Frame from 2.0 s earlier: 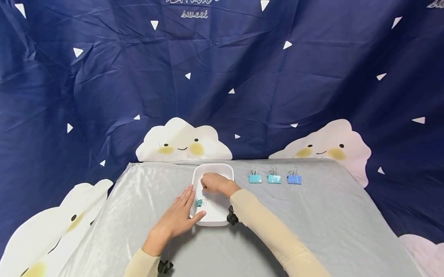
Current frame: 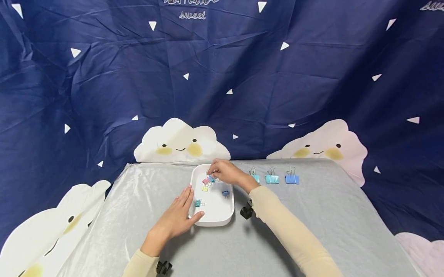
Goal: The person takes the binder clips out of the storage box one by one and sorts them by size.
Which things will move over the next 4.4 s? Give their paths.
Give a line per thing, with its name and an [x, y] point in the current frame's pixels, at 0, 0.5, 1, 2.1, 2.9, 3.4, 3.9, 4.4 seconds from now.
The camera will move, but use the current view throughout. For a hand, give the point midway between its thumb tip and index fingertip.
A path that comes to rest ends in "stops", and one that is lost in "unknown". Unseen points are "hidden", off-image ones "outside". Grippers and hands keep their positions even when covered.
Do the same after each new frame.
medium blue binder clip: [211, 178] [215, 175] [230, 176] [255, 189] stops
right hand: [215, 175] [221, 174] [236, 174] [263, 186] [262, 190] [264, 185] [255, 177] [231, 174]

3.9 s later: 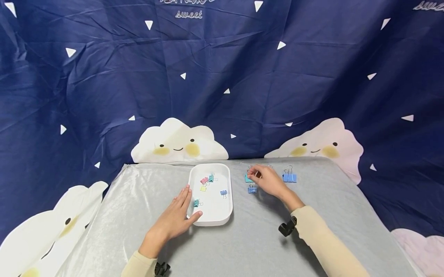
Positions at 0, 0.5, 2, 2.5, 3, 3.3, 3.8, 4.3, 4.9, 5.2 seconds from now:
pink binder clip: [204, 181] [204, 181] [205, 182] [209, 185] [209, 184] [210, 183] [212, 178] [224, 174] [244, 173] [255, 177]
right hand: [253, 176] [229, 174] [208, 184] [216, 188] [214, 183] [214, 183] [217, 175] [230, 171] [250, 171] [262, 174]

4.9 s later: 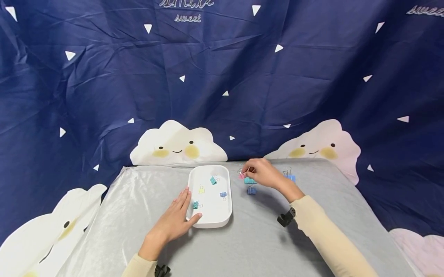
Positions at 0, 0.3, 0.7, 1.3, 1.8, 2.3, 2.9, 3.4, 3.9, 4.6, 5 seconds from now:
pink binder clip: [243, 175] [254, 178] [266, 183] [272, 190] stops
right hand: [249, 173] [261, 175] [273, 182] [279, 188] [280, 190] [279, 190] [278, 180] [253, 169] [222, 164] [215, 173] [217, 180]

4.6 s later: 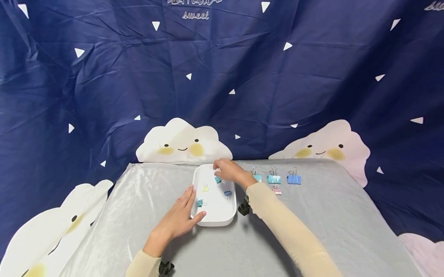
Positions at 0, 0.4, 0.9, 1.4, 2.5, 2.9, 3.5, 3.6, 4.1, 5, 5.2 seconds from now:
medium teal binder clip: [218, 180] [218, 180] [218, 185] [218, 181] [220, 179] [223, 177] [229, 172] [230, 172] [241, 171] [270, 171] [278, 171]
right hand: [220, 172] [222, 179] [224, 185] [222, 182] [224, 176] [227, 174] [236, 170] [237, 170] [249, 170] [279, 169] [287, 170]

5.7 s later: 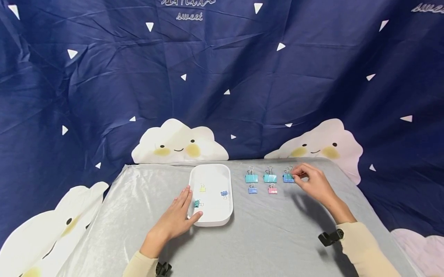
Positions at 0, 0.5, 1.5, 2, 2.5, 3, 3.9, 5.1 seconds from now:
medium teal binder clip: [287, 175] [295, 182] [292, 190] stops
right hand: [298, 176] [303, 182] [301, 188] [301, 188] [297, 178] [266, 174] [207, 189] [209, 202]

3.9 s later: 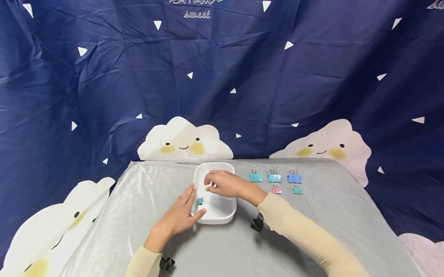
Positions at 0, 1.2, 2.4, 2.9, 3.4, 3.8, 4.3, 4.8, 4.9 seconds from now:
small teal binder clip: [201, 202] [206, 199] [211, 188] [213, 185] [217, 185] [223, 183] [233, 181] [245, 184] [246, 184]
right hand: [211, 187] [213, 201] [216, 193] [216, 187] [221, 183] [227, 182] [238, 180] [251, 182] [253, 183]

